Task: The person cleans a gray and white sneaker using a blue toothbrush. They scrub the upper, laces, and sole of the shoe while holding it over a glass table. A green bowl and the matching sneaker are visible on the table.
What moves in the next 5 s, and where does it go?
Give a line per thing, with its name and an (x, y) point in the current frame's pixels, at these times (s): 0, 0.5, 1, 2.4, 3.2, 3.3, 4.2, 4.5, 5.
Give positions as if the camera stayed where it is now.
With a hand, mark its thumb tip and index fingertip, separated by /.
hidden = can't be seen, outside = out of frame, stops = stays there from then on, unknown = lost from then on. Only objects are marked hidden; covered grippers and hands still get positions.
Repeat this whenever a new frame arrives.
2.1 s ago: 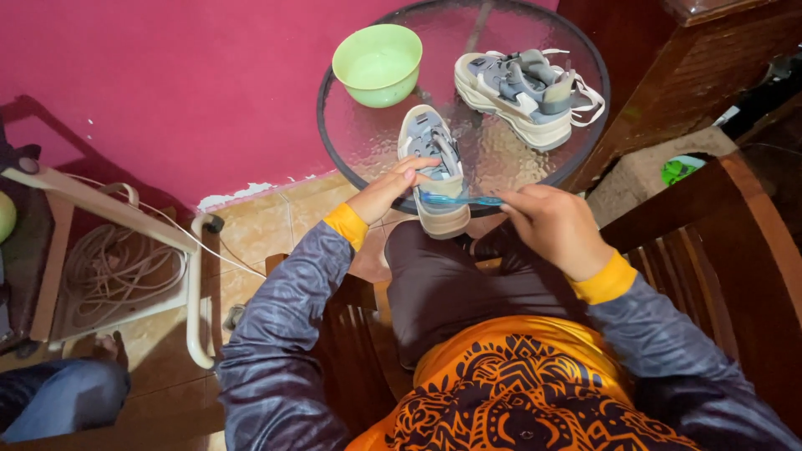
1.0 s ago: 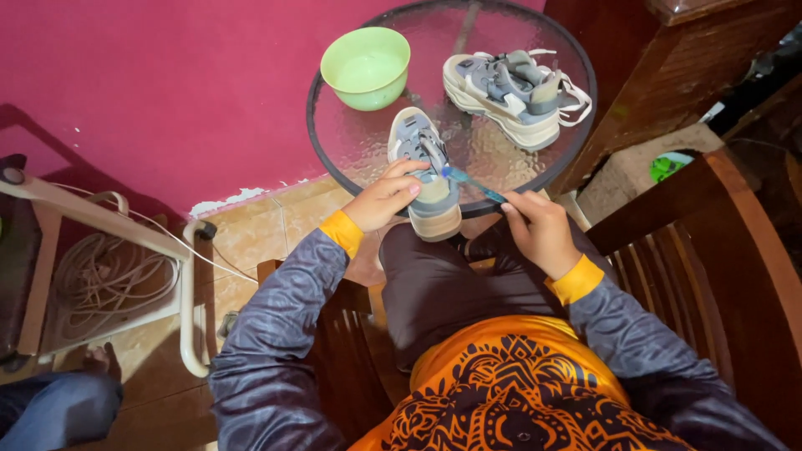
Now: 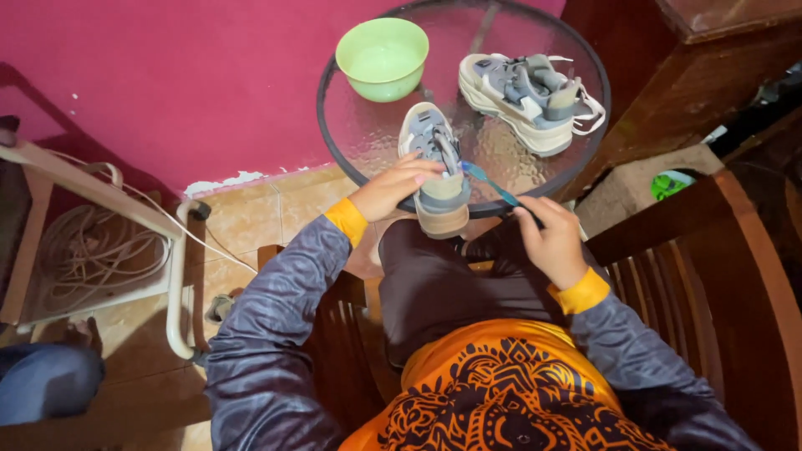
blue toothbrush: (497, 189) (447, 214) (468, 217) (517, 193) (482, 216) (466, 234) (491, 209) (497, 208) (486, 204)
left hand: (423, 176)/(440, 180) (420, 176)/(434, 180) (414, 169)/(437, 180) (465, 209)/(469, 172) (432, 200)/(454, 165) (430, 199)/(455, 165) (424, 198)/(454, 170) stops
right hand: (519, 209)/(513, 201) (482, 232)/(472, 226) (504, 240)/(496, 227) (536, 225)/(521, 222) (499, 240)/(491, 227) (484, 251)/(477, 237) (505, 232)/(501, 218) (510, 232)/(504, 217) (498, 234)/(492, 222)

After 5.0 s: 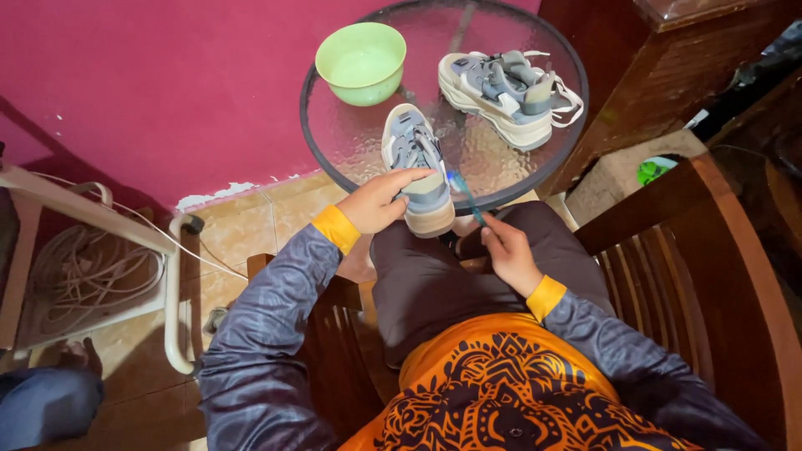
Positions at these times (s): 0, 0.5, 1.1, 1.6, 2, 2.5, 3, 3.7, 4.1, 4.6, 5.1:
blue toothbrush: (471, 202) (462, 216) (451, 215) (453, 205) (485, 196) (479, 198) (443, 223) (436, 221) (457, 218) (468, 206) (450, 207)
left hand: (406, 199)/(435, 170) (411, 192)/(433, 170) (416, 191)/(431, 173) (415, 193)/(432, 175) (416, 191)/(431, 177) (414, 191)/(430, 175) (418, 196)/(427, 182) (418, 191)/(428, 180) (420, 192)/(430, 182) (434, 209)/(431, 187) (413, 197)/(419, 190)
right hand: (485, 230)/(478, 219) (484, 234)/(476, 219) (489, 219)/(482, 215) (490, 208)/(478, 202) (519, 199)/(509, 190) (509, 202)/(499, 194) (479, 231)/(470, 224) (477, 228)/(465, 229) (499, 228)/(492, 225) (499, 198)/(489, 191) (480, 196)/(467, 190)

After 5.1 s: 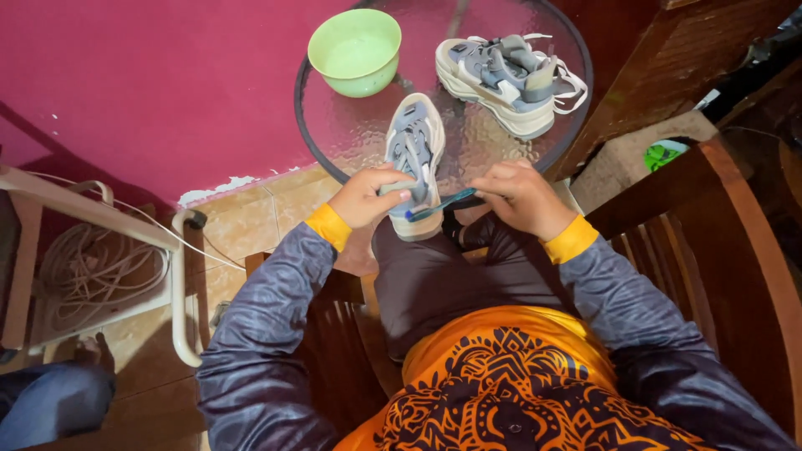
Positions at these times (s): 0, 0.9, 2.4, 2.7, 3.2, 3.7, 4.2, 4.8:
blue toothbrush: (447, 202) (432, 207) (414, 193) (422, 186) (431, 180) (427, 206) (422, 207) (441, 184)
left hand: (408, 193)/(415, 186) (371, 195)/(373, 195) (351, 183)/(358, 185) (354, 185)/(365, 185) (360, 190)/(368, 190) (357, 189)/(362, 189) (357, 188)/(364, 187) (354, 179)/(362, 179)
right hand: (478, 190)/(464, 184) (466, 198)/(455, 192) (454, 200)/(443, 192) (454, 199)/(445, 188) (460, 196)/(451, 185) (464, 204)/(454, 198) (461, 198)/(448, 193) (477, 196)/(469, 188)

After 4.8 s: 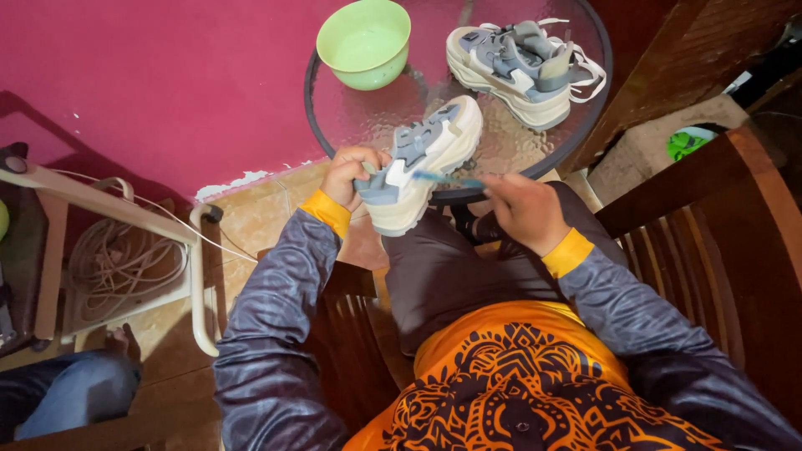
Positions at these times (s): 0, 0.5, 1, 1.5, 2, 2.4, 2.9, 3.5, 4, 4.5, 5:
gray and white sneaker: (420, 163) (417, 154) (421, 160) (425, 162) (428, 164) (424, 163) (424, 163) (436, 177) (436, 178) (435, 178) (434, 170)
blue toothbrush: (454, 180) (461, 158) (462, 164) (483, 152) (486, 151) (488, 162) (487, 167) (496, 201) (495, 204) (457, 200) (447, 195)
left hand: (366, 176)/(374, 176) (364, 164)/(371, 165) (374, 171)/(380, 172) (378, 178)/(384, 179) (385, 183)/(391, 182) (380, 177)/(386, 177) (379, 178)/(386, 177) (404, 202)/(405, 200) (394, 220)/(402, 166) (408, 202)/(410, 168) (399, 225)/(409, 174)
right hand: (491, 193)/(482, 184) (485, 187)/(476, 177) (485, 190)/(480, 182) (506, 177)/(497, 169) (508, 175)/(501, 168) (511, 187)/(504, 180) (510, 191)/(505, 182) (516, 223)/(512, 214) (515, 228)/(510, 217) (496, 225)/(485, 213) (493, 214)/(475, 203)

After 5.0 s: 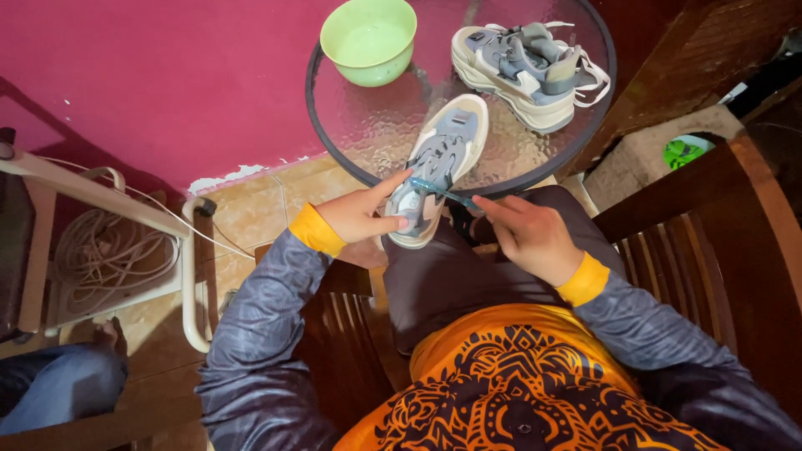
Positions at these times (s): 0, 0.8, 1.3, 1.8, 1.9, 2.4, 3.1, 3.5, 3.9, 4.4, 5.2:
gray and white sneaker: (436, 169) (436, 180) (428, 184) (425, 170) (425, 170) (423, 167) (438, 168) (439, 168) (436, 169) (440, 169) (444, 169)
blue toothbrush: (449, 194) (438, 179) (408, 72) (391, 32) (385, 28) (395, 29) (420, 149) (417, 173) (428, 168) (443, 141) (416, 137)
left hand: (400, 223)/(411, 173) (371, 184)/(381, 168) (367, 183)/(381, 174) (360, 151)/(383, 163) (360, 150)/(374, 150) (362, 161)/(369, 145) (378, 187)/(373, 163) (378, 182)/(373, 168) (378, 180)/(372, 174) (378, 183)/(379, 152) (379, 185)/(378, 172)
right hand: (494, 215)/(477, 204) (488, 197)/(465, 182) (454, 93)/(435, 77) (412, 10)/(413, 17) (403, 4)/(405, 13) (411, 5)/(412, 11) (458, 169)/(441, 158) (472, 198)/(448, 185) (485, 185)/(461, 180) (491, 146)/(475, 143) (469, 129)/(451, 130)

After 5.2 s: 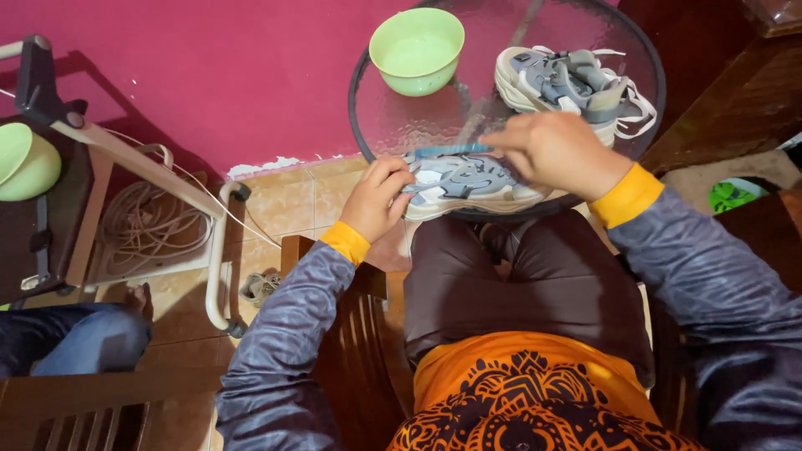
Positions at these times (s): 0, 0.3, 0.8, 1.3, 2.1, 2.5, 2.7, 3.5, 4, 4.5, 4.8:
blue toothbrush: (452, 150) (451, 154) (475, 162) (485, 155) (502, 142) (508, 139) (484, 171) (487, 179) (478, 183) (475, 188) (507, 187)
left hand: (411, 192)/(412, 180) (412, 191)/(413, 181) (413, 196)/(416, 184) (416, 193)/(416, 178) (415, 191)/(416, 167) (413, 191)/(416, 165) (420, 198)/(423, 167) (444, 174)/(451, 166) (447, 171)/(445, 176) (453, 173)/(451, 177) (459, 170)/(449, 179)
right hand: (506, 149)/(488, 147) (500, 153)/(491, 154) (525, 161)/(513, 160) (548, 154)/(515, 144) (564, 128)/(538, 127) (560, 128)/(535, 126) (531, 175)/(520, 169) (537, 178)/(529, 178) (524, 184)/(514, 181) (519, 195)/(507, 191) (555, 200)/(546, 193)

